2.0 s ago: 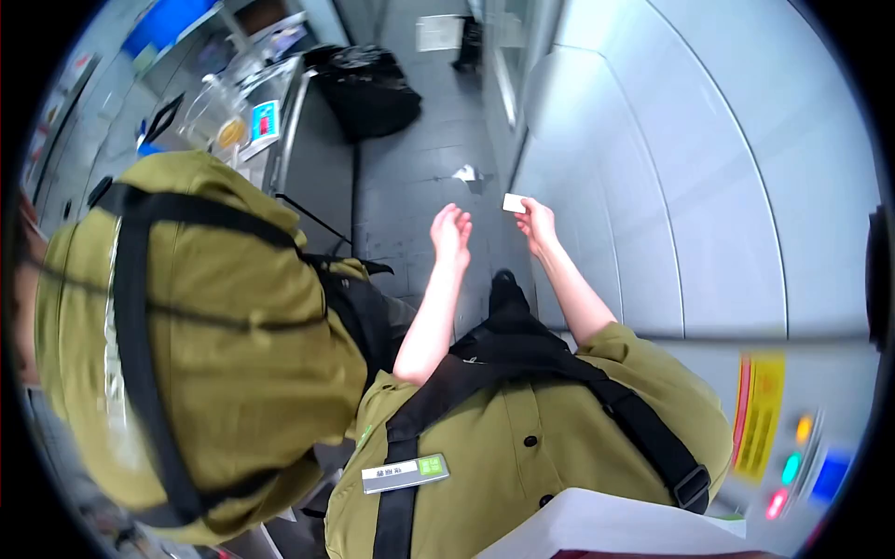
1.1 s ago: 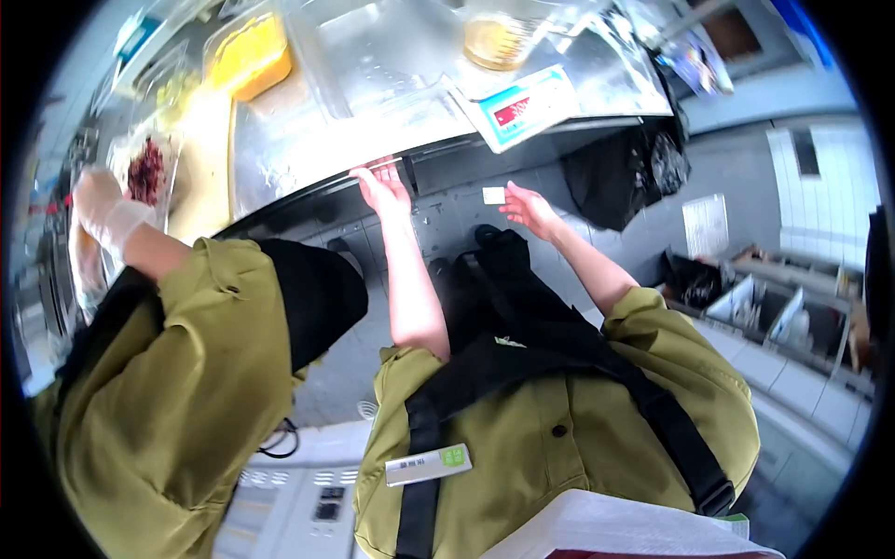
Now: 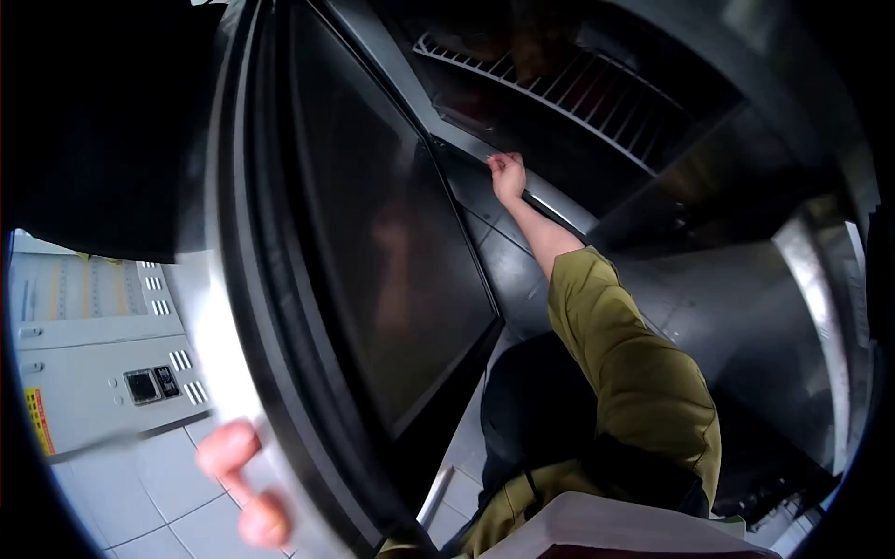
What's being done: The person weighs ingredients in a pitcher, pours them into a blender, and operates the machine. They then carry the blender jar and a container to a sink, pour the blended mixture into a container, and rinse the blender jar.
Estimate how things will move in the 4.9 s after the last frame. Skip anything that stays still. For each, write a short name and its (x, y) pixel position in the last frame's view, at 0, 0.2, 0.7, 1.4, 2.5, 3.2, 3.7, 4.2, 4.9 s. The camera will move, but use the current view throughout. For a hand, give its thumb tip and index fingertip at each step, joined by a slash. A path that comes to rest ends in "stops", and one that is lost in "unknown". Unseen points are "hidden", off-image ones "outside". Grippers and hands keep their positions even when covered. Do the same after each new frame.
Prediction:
stainless steel fridge door: (357, 259) (339, 243) (323, 236) outside hidden hidden hidden hidden hidden
left hand: (286, 479)/(255, 392) (282, 423)/(257, 358) (274, 382)/(256, 335) (755, 257)/(681, 161) unknown
right hand: (491, 160)/(494, 154) (469, 152)/(469, 138) (464, 144)/(483, 129) unknown

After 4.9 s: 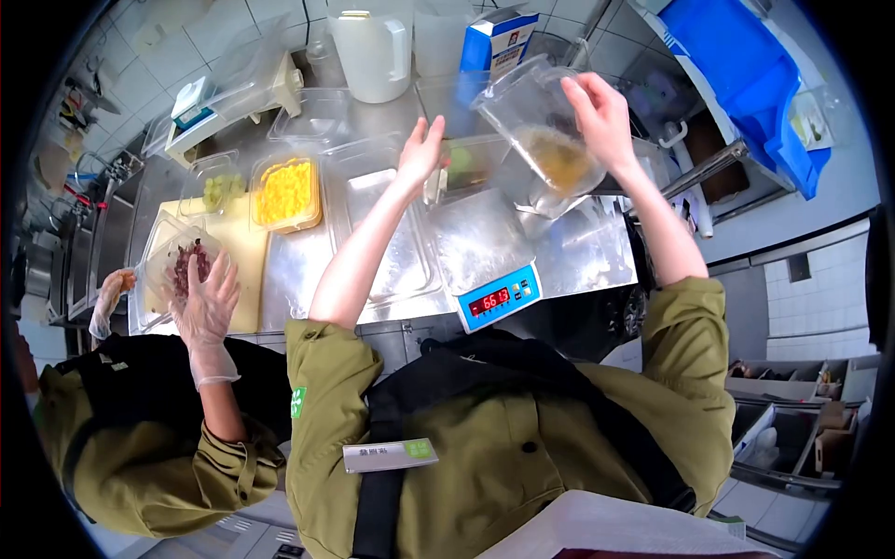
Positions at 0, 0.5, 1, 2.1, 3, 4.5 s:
clear blender jar with green contents: (461, 137) (461, 136) (463, 139) (533, 83) (506, 431) (312, 555)
black square blender lid: (595, 159) (595, 159) (595, 159) (595, 159) (505, 419) outside
clear measuring pitcher: (543, 133) (539, 113) (517, 97) (512, 205) (497, 173) (497, 173)
empty clear square container: (313, 117) (313, 117) (313, 117) hidden hidden (336, 119)
left hand: (441, 121)/(423, 122) (439, 127)/(421, 126) (440, 127)/(422, 126) (386, 87)/(362, 68) (457, 498)/(447, 475) outside
right hand: (566, 84)/(568, 93) (500, 59)/(515, 62) (453, 64)/(467, 59) (554, 256)/(564, 235) (569, 415)/(566, 416) (351, 87)/(354, 91)

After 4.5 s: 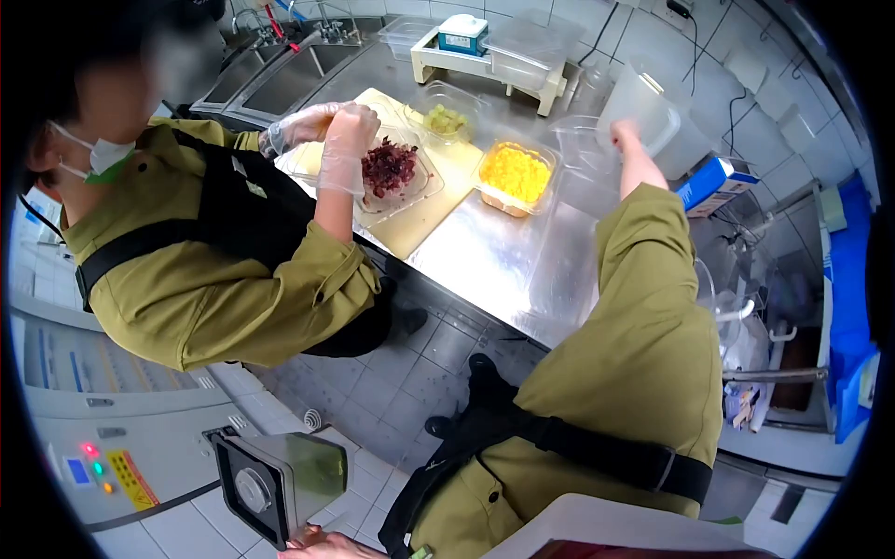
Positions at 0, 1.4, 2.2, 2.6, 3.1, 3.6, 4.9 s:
clear blender jar with green contents: (296, 478) (252, 442) (236, 385) (252, 425) (257, 416) (258, 407) (249, 462)
black square blender lid: (249, 489) (193, 445) (180, 396) (215, 428) (221, 418) (201, 427) (203, 472)
empty clear square container: (585, 148) (485, 269) stops
clear square container lid: hidden hidden (536, 43) (598, 43) (492, 257) stops
clear square container lid: hidden hidden hidden hidden hidden (521, 52) (519, 175)
left hand: (282, 558)/(283, 541) (277, 306)/(294, 305) (315, 242)/(323, 243) (259, 458)/(262, 453) (261, 428)/(259, 424) (373, 127)/(373, 120) (260, 462)/(261, 448)
right hand: (614, 134)/(614, 139) (544, 55)/(556, 59) (560, 36)/(566, 37) outside/(592, 1) (464, 208)/(451, 201) (542, 51)/(547, 40) (539, 156)/(544, 146)

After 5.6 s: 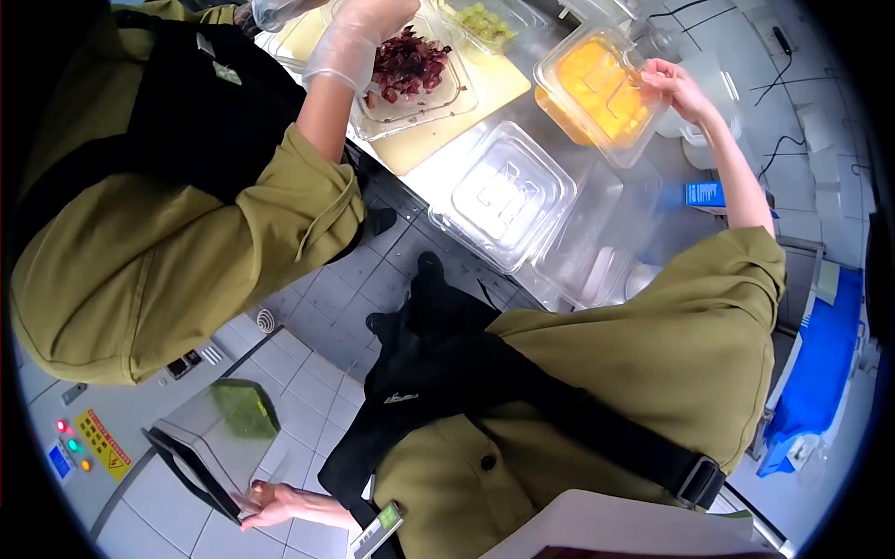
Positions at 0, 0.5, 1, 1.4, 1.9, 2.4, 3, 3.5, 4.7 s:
clear blender jar with green contents: (224, 436) (223, 426) (232, 424) (227, 423) (234, 435) (256, 458) (271, 480) (119, 409) hidden
black square blender lid: (190, 475) (186, 459) (188, 458) (187, 453) (191, 450) (212, 471) (231, 491) (94, 402) hidden
clear container of diced mango: (594, 95) (522, 194) (508, 201) (504, 228) (533, 184) (512, 217) (402, 355) (203, 321) (114, 32)
empty clear square container: (499, 200) (499, 200) (499, 200) (499, 200) (516, 197) (496, 228) (407, 356) (216, 324) (118, 35)
clear square container lid: (503, 193) (503, 193) (503, 193) (503, 193) (521, 187) (500, 217) hidden hidden hidden
clear square container lid: (603, 89) (530, 180) (514, 189) (509, 218) (540, 172) (518, 206) (401, 349) (201, 317) (114, 30)
left hand: (241, 527)/(230, 491) (233, 522)/(221, 485) (233, 522)/(222, 486) (230, 519)/(217, 479) (220, 510)/(223, 482) (240, 516)/(239, 502) (267, 531)/(262, 519) (117, 457)/(115, 443) unknown
right hand: (642, 77)/(645, 79) (575, 160)/(584, 158) (554, 167)/(558, 161) (562, 305)/(555, 310) (526, 248)/(520, 238) (518, 282)/(517, 272) (444, 380)/(436, 372) (217, 337)/(216, 326) (112, 29)/(113, 30)

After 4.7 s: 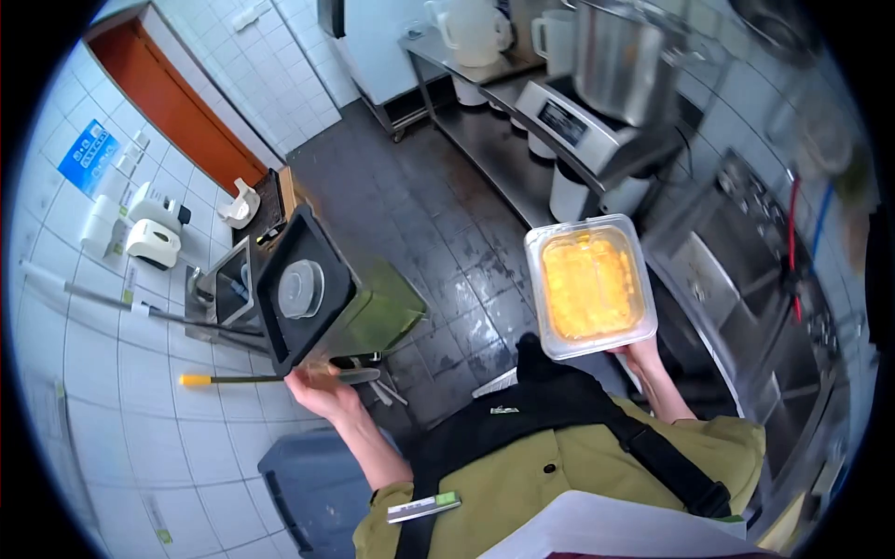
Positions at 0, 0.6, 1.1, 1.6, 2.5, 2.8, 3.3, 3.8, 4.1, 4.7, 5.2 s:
clear blender jar with green contents: (364, 300) (267, 100) (233, 96) (187, 134) (128, 220) (116, 262) (101, 327) (104, 402) (115, 443) (140, 487) (145, 497)
black square blender lid: (301, 289) (249, 108) (220, 113) (184, 144) (127, 231) (116, 271) (102, 336) (103, 405) (113, 445) (139, 485) (145, 491)
clear container of diced mango: (590, 286) (376, 83) (297, 75) (227, 112) (141, 216) (121, 258) (104, 339) (108, 424) (122, 476) (165, 541) (188, 548)
empty clear square container: (585, 296) (378, 91) (300, 79) (230, 117) (144, 218) (125, 259) (109, 340) (114, 426) (128, 479) (173, 543) (197, 545)
clear square container lid: hidden hidden hidden hidden (143, 217) (124, 259) (107, 340) hidden hidden hidden (187, 544)
clear square container lid: (592, 282) (375, 80) (295, 73) (226, 111) (139, 215) (119, 257) (102, 338) (106, 423) (119, 474) (161, 540) (183, 548)
left hand: (281, 370)/(292, 356) (232, 130)/(237, 126) (215, 120)/(217, 118) (184, 148)/(185, 148) (130, 228)/(131, 228) (119, 264)/(120, 264) (105, 326)/(105, 327) (103, 390)/(104, 391) (112, 428)/(113, 431) (131, 469)/(135, 473) (139, 487)/(142, 486)
right hand: (623, 318)/(615, 310) (385, 78)/(385, 83) (300, 67)/(301, 70) (230, 104)/(231, 107) (143, 207)/(144, 209) (122, 250)/(124, 252) (105, 331)/(107, 335) (111, 421)/(113, 423) (127, 478)/(131, 481) (173, 550)/(179, 550) (198, 558)/(203, 558)

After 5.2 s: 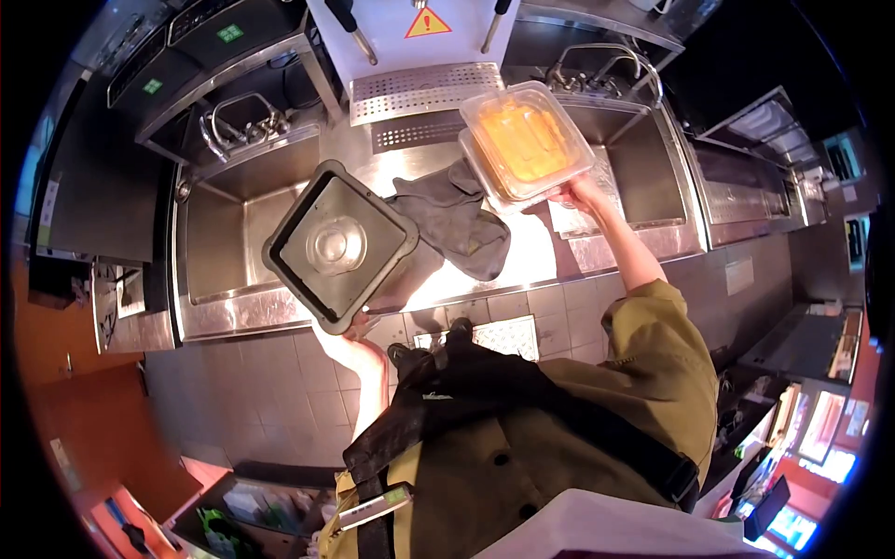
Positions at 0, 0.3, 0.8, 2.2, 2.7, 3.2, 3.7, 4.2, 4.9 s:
clear blender jar with green contents: (361, 263) (361, 269) (353, 287) hidden hidden outside hidden hidden hidden
left hand: (326, 320)/(326, 302) (333, 335)/(327, 309) (290, 265)/(283, 223) unknown
right hand: (558, 171)/(551, 166) (570, 171)/(560, 181) (331, 238)/(352, 187) unknown

